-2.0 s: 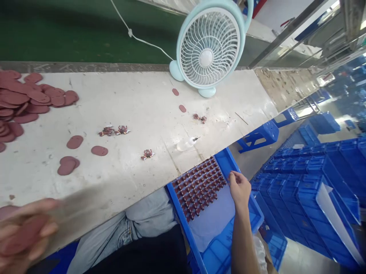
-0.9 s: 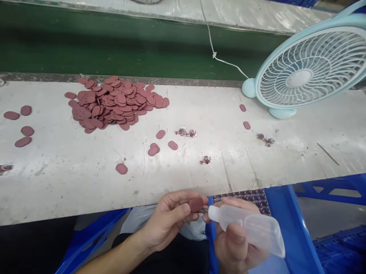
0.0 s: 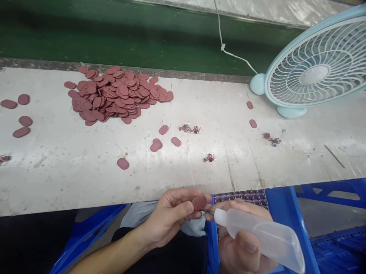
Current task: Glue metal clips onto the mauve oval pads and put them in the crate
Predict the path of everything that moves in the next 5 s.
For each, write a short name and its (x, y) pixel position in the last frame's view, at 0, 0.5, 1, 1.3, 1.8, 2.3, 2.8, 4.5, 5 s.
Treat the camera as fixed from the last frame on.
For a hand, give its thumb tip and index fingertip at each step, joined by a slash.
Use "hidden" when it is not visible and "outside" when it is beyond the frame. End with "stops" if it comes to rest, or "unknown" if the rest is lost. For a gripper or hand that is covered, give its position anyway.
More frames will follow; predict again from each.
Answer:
mauve oval pad: (199, 202) (199, 202) (187, 196) (183, 195) (191, 200) (191, 201) (191, 200) (268, 245) (262, 239)
small metal clip: (209, 158) (209, 158) (209, 158) (207, 160) (199, 197) (197, 198) (198, 196) (261, 239) (259, 234)
left hand: (195, 203)/(200, 193) (195, 203)/(201, 193) (184, 196)/(189, 186) (179, 195)/(186, 185) (186, 206)/(188, 191) (190, 209)/(188, 197) (190, 205)/(188, 210) unknown

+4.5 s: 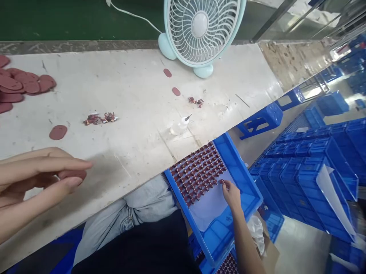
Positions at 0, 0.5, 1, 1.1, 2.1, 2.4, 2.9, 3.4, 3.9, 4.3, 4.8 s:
clear plastic glue bottle: (178, 128) (178, 128) (178, 128) (178, 128) (159, 175) (148, 202) (125, 215) (141, 198) (140, 131) stops
mauve oval pad: hidden hidden (67, 198) (90, 201) (78, 213) (79, 213) (78, 213) (74, 214) (52, 218) (38, 226) (45, 222)
small metal clip: (109, 117) (109, 117) (109, 117) (109, 117) (109, 117) (109, 117) (109, 117) (109, 117) (109, 117) (116, 136) (125, 157)
small metal clip: (93, 119) (93, 119) (93, 119) (93, 119) (93, 119) (93, 119) (93, 119) (93, 119) (93, 119) (88, 125) (109, 157)
right hand: (221, 182)/(222, 181) (218, 181)/(220, 179) (219, 165)/(215, 164) (206, 152)/(184, 153) unknown

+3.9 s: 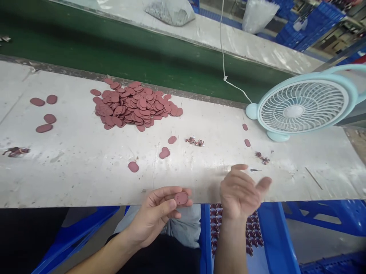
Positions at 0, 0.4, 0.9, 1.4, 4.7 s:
clear plastic glue bottle: (237, 170) (237, 170) (237, 170) (237, 170) (246, 176)
mauve oval pad: (181, 198) (172, 196) (171, 195) (184, 205) hidden
mauve oval pad: (133, 167) (133, 167) (133, 167) (133, 167) (174, 205)
small metal clip: (200, 143) (197, 156) (193, 173) (190, 203) hidden
small metal clip: (192, 141) (188, 143) (189, 168) stops
left hand: (177, 200)/(181, 190) (169, 196)/(173, 187) (169, 195)/(173, 186) (181, 210)/(184, 198) (190, 208)/(188, 198)
right hand: (247, 178)/(245, 168) (188, 157)/(187, 143) (197, 178)/(194, 174) (189, 210)/(185, 205) (261, 185)/(234, 173)

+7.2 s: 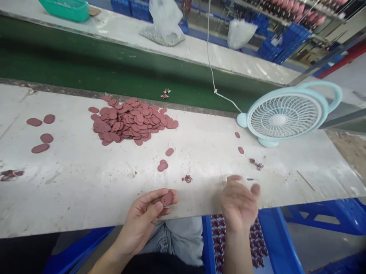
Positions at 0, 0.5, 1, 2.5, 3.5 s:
mauve oval pad: (166, 199) (155, 192) (155, 193) (179, 214) (189, 219)
pair of small metal clips: (165, 94) (169, 92) (183, 97) hidden hidden
left hand: (163, 201)/(166, 191) (149, 191)/(156, 185) (152, 192)/(158, 186) (176, 222)/(176, 211) (186, 223)/(187, 224)
right hand: (255, 187)/(246, 179) (165, 92)/(167, 89) (176, 99)/(179, 97) (184, 221)/(183, 214) (192, 229)/(196, 222)

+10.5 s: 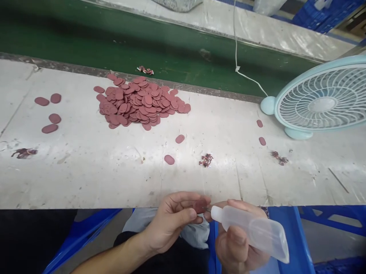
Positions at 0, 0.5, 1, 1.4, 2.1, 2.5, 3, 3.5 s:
clear plastic glue bottle: hidden hidden (261, 239) (261, 241) (258, 175) stops
mauve oval pad: (200, 205) (199, 204) (198, 205) (199, 206) (173, 183) (167, 178) (168, 178) (169, 180)
pair of small metal clips: (145, 70) (145, 70) (145, 70) (145, 70) (145, 70) (145, 70) (210, 46) (214, 160)
left hand: (198, 211)/(199, 197) (197, 210)/(199, 196) (197, 212)/(198, 198) (197, 212)/(199, 199) (169, 187)/(170, 176) (163, 179)/(166, 170) (165, 181)/(167, 171) (166, 181)/(167, 173)

